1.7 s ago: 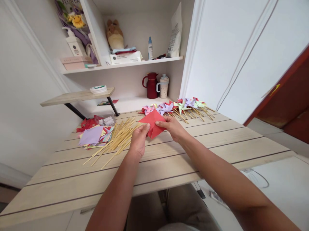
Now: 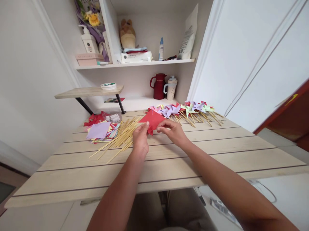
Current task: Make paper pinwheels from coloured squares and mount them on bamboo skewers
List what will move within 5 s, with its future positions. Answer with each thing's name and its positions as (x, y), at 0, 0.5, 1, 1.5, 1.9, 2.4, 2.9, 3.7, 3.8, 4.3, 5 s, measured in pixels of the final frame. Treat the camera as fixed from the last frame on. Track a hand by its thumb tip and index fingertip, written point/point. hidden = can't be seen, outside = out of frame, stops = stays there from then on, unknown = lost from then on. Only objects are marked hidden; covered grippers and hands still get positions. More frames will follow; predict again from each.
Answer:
red folded paper pinwheel: (152, 120) (154, 118) (154, 118) (154, 117) (154, 117) (150, 118) (158, 120) (160, 127) (160, 127) (163, 122) (164, 121)
left hand: (150, 121)/(150, 124) (153, 122)/(152, 124) (153, 121)/(152, 123) (154, 122)/(152, 124) (158, 122)/(155, 121) (154, 122)/(153, 124) (159, 125)/(157, 128) (154, 128)/(160, 126) (155, 128)/(161, 126) (157, 123)/(154, 117) (156, 120)/(160, 121)
right hand: (156, 128)/(158, 131) (159, 123)/(164, 127) (159, 126)/(164, 128) (160, 124)/(165, 127) (160, 124)/(165, 127) (162, 120)/(165, 119) (157, 127)/(163, 108) (161, 124)/(157, 124) (161, 123)/(157, 125) (163, 122)/(162, 122) (165, 121)/(165, 120)

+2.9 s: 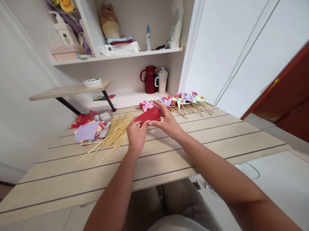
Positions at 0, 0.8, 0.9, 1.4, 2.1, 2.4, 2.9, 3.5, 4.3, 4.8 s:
red folded paper pinwheel: (148, 116) (151, 122) (150, 123) (153, 117) (154, 116) (153, 117) (152, 117) (152, 118) (152, 119) (142, 115)
left hand: (149, 121)/(148, 124) (145, 124)/(151, 121) (145, 124)/(151, 121) (146, 119)/(143, 113) (145, 115)/(150, 116) (153, 121)/(154, 120) (150, 120)/(149, 121) (149, 119)/(148, 120) (152, 121)/(150, 122) (142, 117)/(140, 118)
right hand: (147, 123)/(152, 102) (151, 119)/(147, 120) (151, 118)/(148, 121) (153, 117)/(153, 117) (155, 116)/(155, 115) (154, 119)/(153, 118) (153, 119)/(153, 118) (153, 116)/(152, 117) (153, 118)/(152, 120) (149, 125)/(150, 102)

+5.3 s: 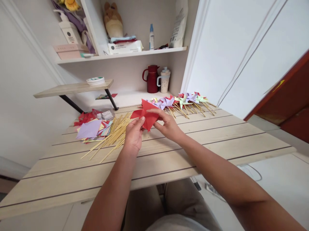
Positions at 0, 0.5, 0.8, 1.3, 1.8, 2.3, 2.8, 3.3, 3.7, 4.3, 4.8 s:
red folded paper pinwheel: (146, 115) (145, 114) (140, 118) (140, 116) (141, 116) (144, 115) (147, 115) (146, 115) (151, 116) stops
left hand: (146, 117)/(145, 118) (145, 116)/(144, 118) (142, 116)/(139, 119) (140, 116)/(139, 118) (143, 117)/(141, 118) (147, 117)/(145, 118) (150, 118)/(148, 120) (149, 117)/(148, 120) (150, 120)/(151, 121) (149, 118)/(148, 118) (150, 118)/(148, 120)
right hand: (153, 123)/(146, 112) (149, 124)/(146, 122) (150, 120)/(148, 117) (151, 123)/(145, 119) (148, 120)/(149, 122) (151, 116)/(152, 120) (150, 117)/(152, 121) (154, 114)/(154, 114) (151, 121)/(153, 111) (148, 124)/(153, 122) (150, 121)/(155, 124)

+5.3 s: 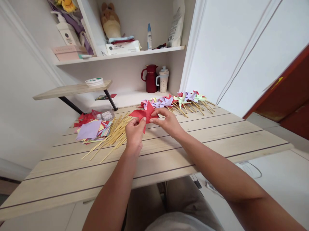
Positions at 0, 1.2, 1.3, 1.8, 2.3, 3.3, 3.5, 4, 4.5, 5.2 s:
red folded paper pinwheel: (145, 115) (152, 116) (153, 117) (157, 111) (153, 116) (150, 118) (150, 118) (149, 118) (144, 118) (141, 118)
left hand: (147, 117)/(146, 120) (150, 120)/(152, 121) (151, 120)/(152, 121) (145, 114)/(145, 112) (153, 119)/(151, 118) (151, 119)/(148, 121) (150, 119)/(148, 121) (149, 119)/(148, 120) (144, 117)/(143, 119) (141, 117)/(140, 119)
right hand: (149, 119)/(153, 116) (152, 121)/(153, 121) (152, 121)/(154, 122) (156, 113)/(157, 112) (152, 120)/(152, 118) (150, 121)/(150, 119) (150, 121)/(150, 119) (149, 122)/(149, 120) (155, 113)/(154, 108) (147, 127)/(144, 125)

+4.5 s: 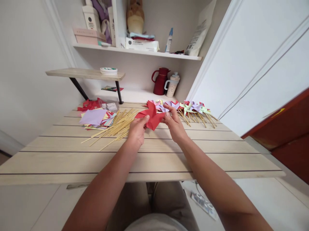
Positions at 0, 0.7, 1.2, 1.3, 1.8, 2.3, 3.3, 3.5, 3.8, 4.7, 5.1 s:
red folded paper pinwheel: (152, 116) (148, 115) (152, 113) (153, 113) (153, 113) (153, 114) (151, 114) (154, 115) (155, 118) (160, 117) (161, 115)
left hand: (152, 115)/(150, 117) (148, 114)/(147, 116) (153, 116)/(151, 118) (154, 116)/(151, 118) (155, 116)/(153, 118) (155, 116)/(153, 118) (149, 115)/(148, 119) (150, 116)/(149, 119) (152, 117)/(152, 120) (155, 116)/(147, 105) (161, 118)/(158, 115)
right hand: (165, 114)/(163, 108) (153, 125)/(151, 123) (157, 120)/(158, 123) (157, 119)/(159, 123) (157, 117)/(160, 122) (157, 118)/(161, 123) (162, 114)/(168, 103) (157, 118)/(166, 100) (158, 117)/(162, 105) (158, 119)/(157, 118) (160, 117)/(159, 117)

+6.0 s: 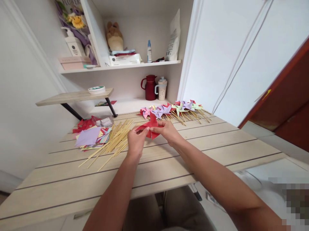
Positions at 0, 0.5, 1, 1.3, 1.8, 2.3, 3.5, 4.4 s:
red folded paper pinwheel: (151, 126) (141, 123) (141, 123) (142, 123) stops
left hand: (150, 128)/(148, 126) (141, 124)/(139, 126) (141, 125)/(139, 126) (143, 125)/(141, 126) (144, 125)/(143, 125) stops
right hand: (149, 129)/(149, 128) (154, 122)/(153, 114) (147, 130)/(148, 129) (149, 127)/(152, 130) (150, 126)/(154, 129) stops

